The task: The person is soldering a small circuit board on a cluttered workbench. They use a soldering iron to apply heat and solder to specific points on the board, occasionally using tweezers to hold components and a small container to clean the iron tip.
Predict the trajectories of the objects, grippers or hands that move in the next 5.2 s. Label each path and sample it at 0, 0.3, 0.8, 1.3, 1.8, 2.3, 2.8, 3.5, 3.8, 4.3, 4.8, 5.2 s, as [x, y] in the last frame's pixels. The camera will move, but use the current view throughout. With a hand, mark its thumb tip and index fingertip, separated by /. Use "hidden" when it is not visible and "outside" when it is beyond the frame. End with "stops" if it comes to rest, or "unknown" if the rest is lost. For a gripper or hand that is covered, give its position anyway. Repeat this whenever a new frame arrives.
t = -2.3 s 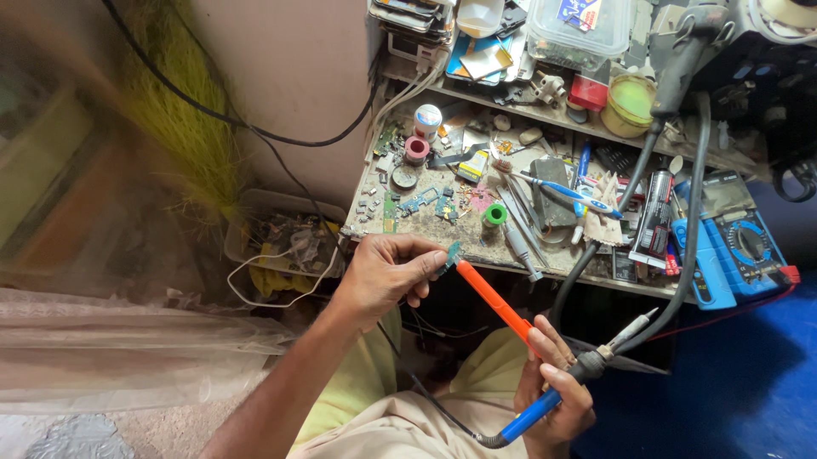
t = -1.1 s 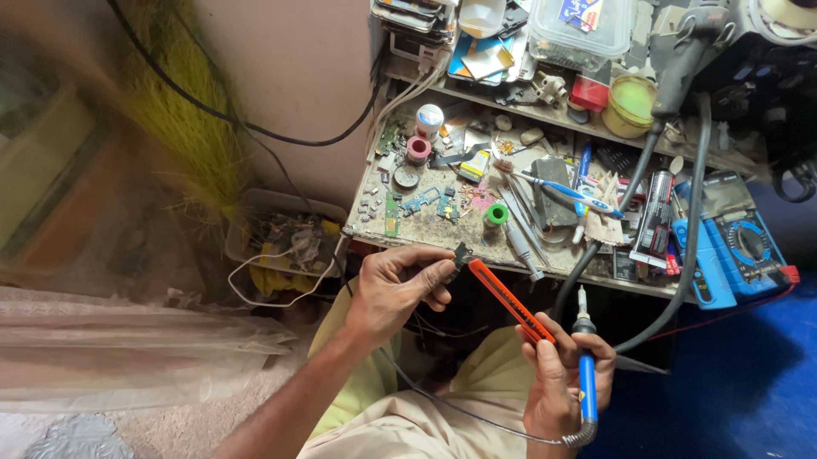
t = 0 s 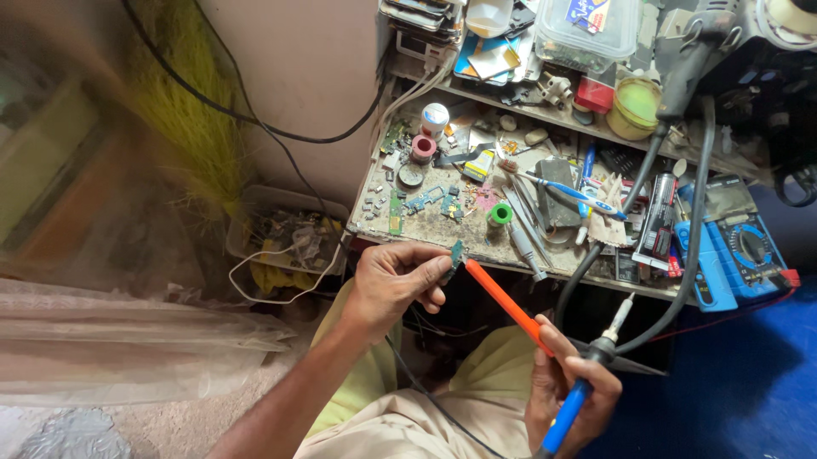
small green circuit board: [454, 256] [454, 257] [448, 254] [446, 254] [445, 252] [443, 254] [448, 252] [446, 220] [444, 223] [445, 224] [442, 229] [439, 228]
orange utility knife: [508, 306] [501, 304] [498, 310] [490, 307] [488, 306] [518, 304] [504, 297] [530, 284] [537, 285] [544, 287] [551, 262] [538, 227]
blue soldering iron: [586, 379] [573, 384] [576, 393] [566, 391] [564, 386] [596, 372] [582, 358] [601, 353] [610, 352] [619, 352] [618, 334] [600, 289]
left hand: [442, 263]/[450, 257] [441, 264]/[449, 258] [435, 263]/[443, 255] [436, 264]/[441, 258] [433, 263]/[439, 256] [431, 263]/[439, 255] [436, 262]/[442, 254] [442, 237]/[439, 231] [440, 228]/[433, 222] [429, 230]/[448, 223] [436, 225]/[420, 222] [446, 242]/[428, 226]
right hand: [538, 354]/[575, 360] [531, 354]/[559, 365] [529, 356]/[558, 373] [521, 360]/[545, 372] [517, 360]/[539, 370] [548, 354]/[587, 352] [539, 339]/[572, 332] [555, 333]/[596, 328] [565, 333]/[606, 329] [574, 334]/[616, 330] [573, 310]/[616, 311] [560, 266]/[594, 268]

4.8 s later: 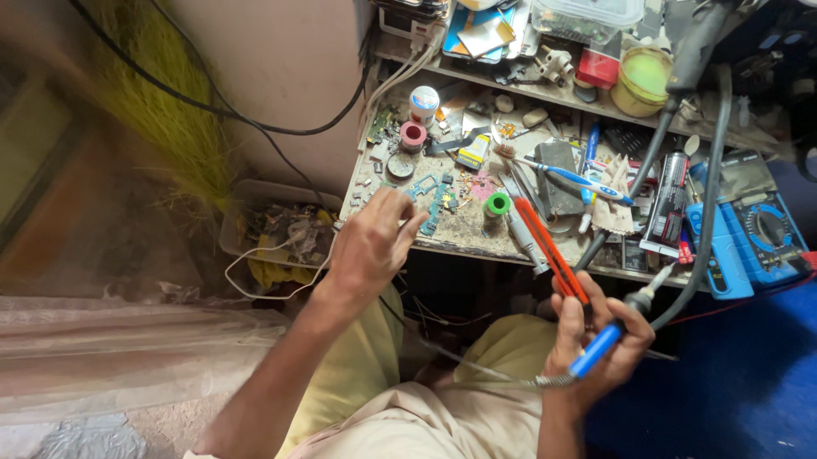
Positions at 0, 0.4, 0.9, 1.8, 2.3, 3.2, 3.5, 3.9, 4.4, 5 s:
orange utility knife: [549, 250] [535, 214] [512, 191] [519, 192] stops
blue soldering iron: [617, 326] [598, 280] [557, 236] [537, 283] [549, 299] [586, 299] [544, 249] [539, 262] [541, 277] [554, 283]
pink solder spool: [412, 136] [412, 136] [412, 136] [412, 136] [412, 136] [412, 136] [412, 136] [412, 136] [419, 138] [452, 202]
green spool: [497, 208] [497, 208] [497, 208] [497, 208] [497, 208] [499, 202] [492, 191] stops
left hand: [424, 217]/[407, 215] [435, 235]/[415, 218] [432, 227]/[416, 215] [420, 231]/[409, 216] [419, 231]/[410, 212] [490, 214]/[501, 177] [499, 204]/[495, 165] [426, 172]/[411, 138] [432, 160]/[414, 117] [447, 217]/[465, 150]
right hand: [570, 302]/[615, 302] [556, 256]/[592, 258] [516, 224]/[537, 221] [559, 274]/[521, 281] [546, 293]/[549, 273] [566, 287]/[587, 267] [532, 239]/[534, 224] [521, 246]/[528, 234] [518, 264]/[533, 250] [528, 272]/[550, 256]

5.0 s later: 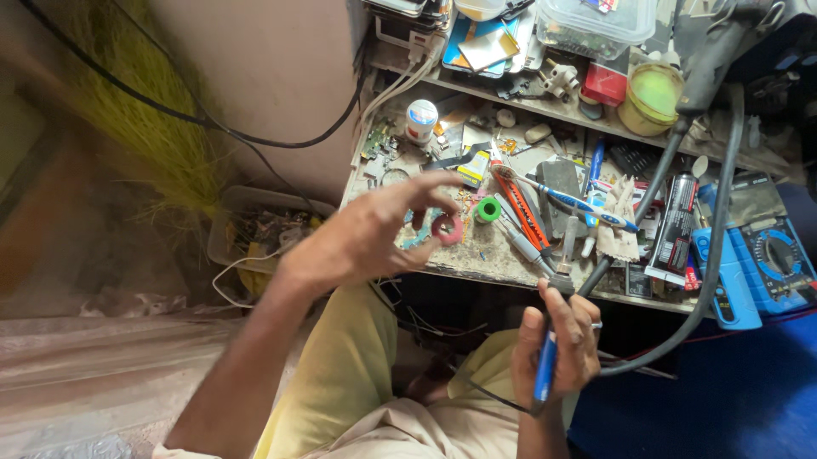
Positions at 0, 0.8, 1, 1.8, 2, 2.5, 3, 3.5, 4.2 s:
blue soldering iron: [555, 319] [525, 328] [523, 326] [520, 326] [525, 328] [569, 331] [535, 322] [494, 311] [487, 308]
pink solder spool: [447, 228] [460, 252] [460, 252] [460, 253] [460, 254] [430, 172] [423, 175] stops
left hand: [442, 244]/[462, 175] [463, 268]/[472, 198] [461, 267]/[471, 197] [461, 269]/[469, 201] [462, 269]/[468, 201] [435, 185]/[436, 127] [411, 242]/[410, 224] [409, 254]/[406, 244] [409, 254]/[405, 243]
right hand: [528, 306]/[551, 289] [514, 311]/[518, 292] [513, 313]/[516, 293] [505, 308]/[509, 290] [512, 313]/[518, 294] [565, 315]/[558, 293] [526, 313]/[527, 293] [479, 301]/[488, 284] [471, 297]/[480, 281]

